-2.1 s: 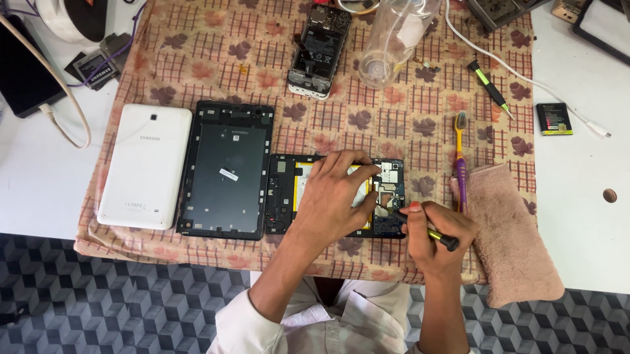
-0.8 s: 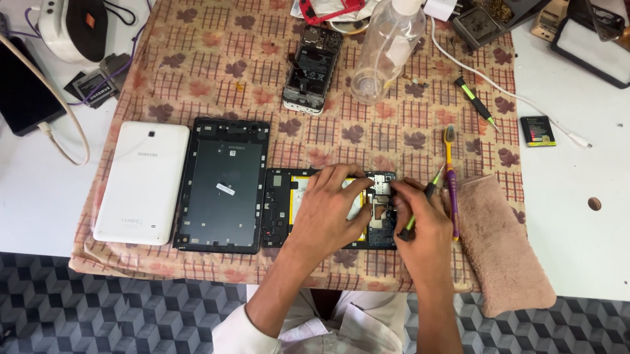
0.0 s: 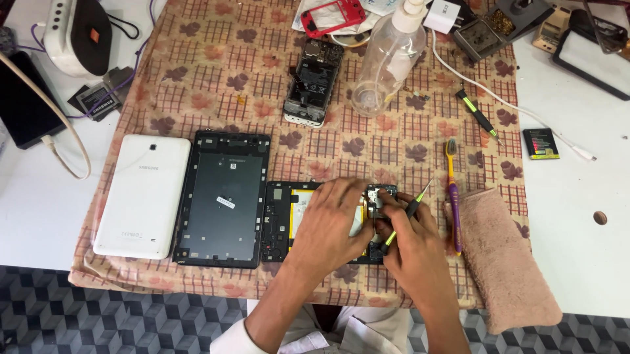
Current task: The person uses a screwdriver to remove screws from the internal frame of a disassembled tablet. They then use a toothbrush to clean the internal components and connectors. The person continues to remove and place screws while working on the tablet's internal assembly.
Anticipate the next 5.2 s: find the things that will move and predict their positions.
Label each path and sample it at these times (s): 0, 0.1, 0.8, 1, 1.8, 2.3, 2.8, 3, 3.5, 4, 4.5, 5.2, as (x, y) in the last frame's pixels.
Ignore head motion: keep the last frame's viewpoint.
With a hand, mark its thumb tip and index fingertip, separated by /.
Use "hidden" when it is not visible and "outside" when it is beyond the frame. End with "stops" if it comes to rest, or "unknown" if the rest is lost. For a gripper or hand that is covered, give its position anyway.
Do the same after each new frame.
black and green precision screwdriver: (406, 216) (405, 215) (397, 213) (397, 212) (412, 173) (397, 156) (396, 157) (394, 159) (398, 160) (409, 163) (396, 175) (408, 174)
small silver and black board cover plate: (377, 198) (375, 197) (375, 199) (375, 199) (378, 204) (376, 197) (379, 197) (377, 197) (380, 199) (379, 201) (377, 204) (384, 212)
left hand: (367, 223)/(363, 182) (365, 222)/(358, 174) (366, 224)/(365, 186) (367, 223)/(365, 191) (375, 225)/(359, 194) (372, 221)/(361, 187) (372, 218)/(362, 196) (373, 220)/(360, 189) (377, 221)/(365, 187) (374, 224)/(362, 187) (375, 232)/(363, 186) (361, 221)/(365, 202)
right hand: (395, 237)/(385, 208) (397, 237)/(385, 207) (387, 234)/(377, 203) (388, 235)/(377, 201) (396, 197)/(388, 179) (381, 189)/(384, 175) (378, 192)/(386, 177) (379, 190)/(384, 177) (384, 200)/(381, 179) (397, 204)/(397, 186) (388, 213)/(387, 193) (388, 210)/(384, 195)

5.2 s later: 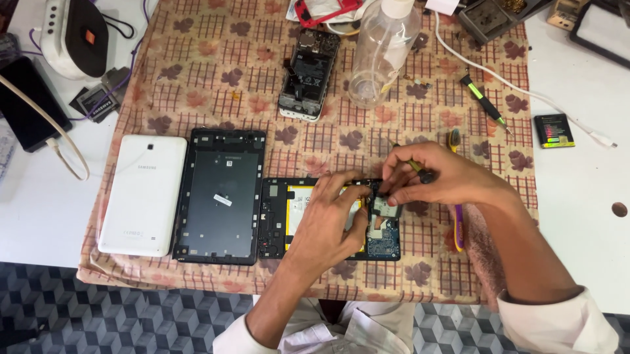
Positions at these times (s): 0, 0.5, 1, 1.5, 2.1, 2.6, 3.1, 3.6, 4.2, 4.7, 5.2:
black and green precision screwdriver: (412, 163) (420, 156) (403, 157) (405, 151) (402, 151) (402, 150) (399, 153) (402, 168) (411, 157) (392, 168) (416, 151)
small silver and black board cover plate: (386, 205) (388, 193) (378, 195) (379, 193) (382, 195) (381, 192) (379, 193) (379, 193) (381, 204) (375, 205) (388, 199)
left hand: (362, 214)/(366, 194) (360, 212)/(361, 199) (367, 215)/(358, 206) (368, 214)/(364, 184) (376, 219)/(364, 185) (376, 219)/(365, 185) (369, 218)/(364, 186) (367, 215)/(359, 180) (361, 210)/(359, 199) (361, 214)/(358, 196) (355, 203)/(358, 178)
right hand: (391, 201)/(387, 185) (394, 182)/(385, 170) (385, 187)/(377, 168) (385, 185)/(384, 167) (385, 187)/(382, 171) (384, 182)/(378, 167) (383, 182)/(384, 167) (399, 207)/(388, 187) (397, 202)/(386, 181) (380, 233)/(368, 192) (405, 201)/(402, 186)

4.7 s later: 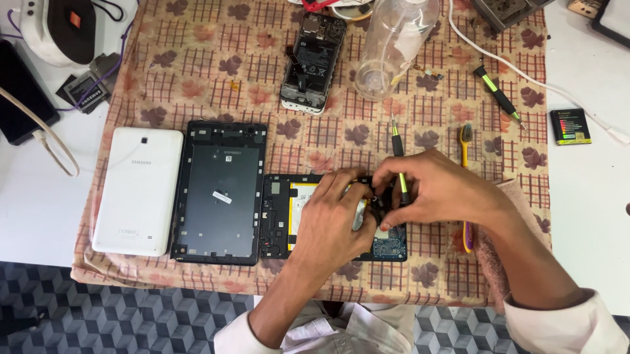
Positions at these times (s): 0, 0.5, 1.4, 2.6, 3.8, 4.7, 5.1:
black and green precision screwdriver: (401, 165) (427, 148) (417, 164) (443, 137) (417, 149) (414, 152) (423, 147)
small silver and black board cover plate: (382, 205) (397, 199) (394, 209) (406, 190) (386, 195) (386, 195) (391, 196)
left hand: (366, 213)/(365, 195) (362, 203)/(365, 177) (371, 210)/(366, 178) (382, 224)/(381, 199) (364, 219)/(367, 196) (378, 219)/(364, 200) (373, 215)/(362, 202)
right hand: (386, 233)/(374, 189) (414, 201)/(411, 185) (407, 213)/(386, 189) (431, 191)/(418, 174) (400, 201)/(384, 167) (392, 195)/(393, 178) (400, 187)/(402, 176)

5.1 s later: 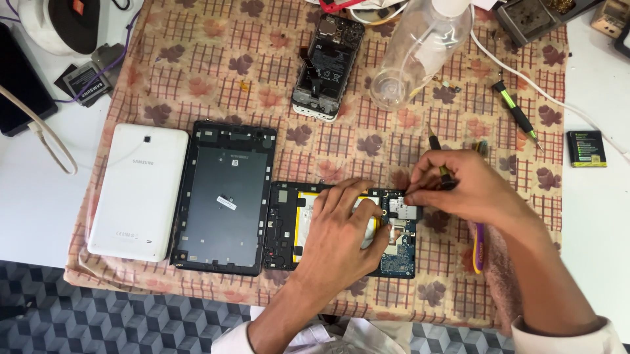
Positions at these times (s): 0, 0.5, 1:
left hand: (386, 229)/(376, 215) (390, 234)/(374, 212) (389, 233)/(384, 203)
right hand: (413, 200)/(416, 188) (403, 201)/(411, 186) (397, 197)/(403, 182)

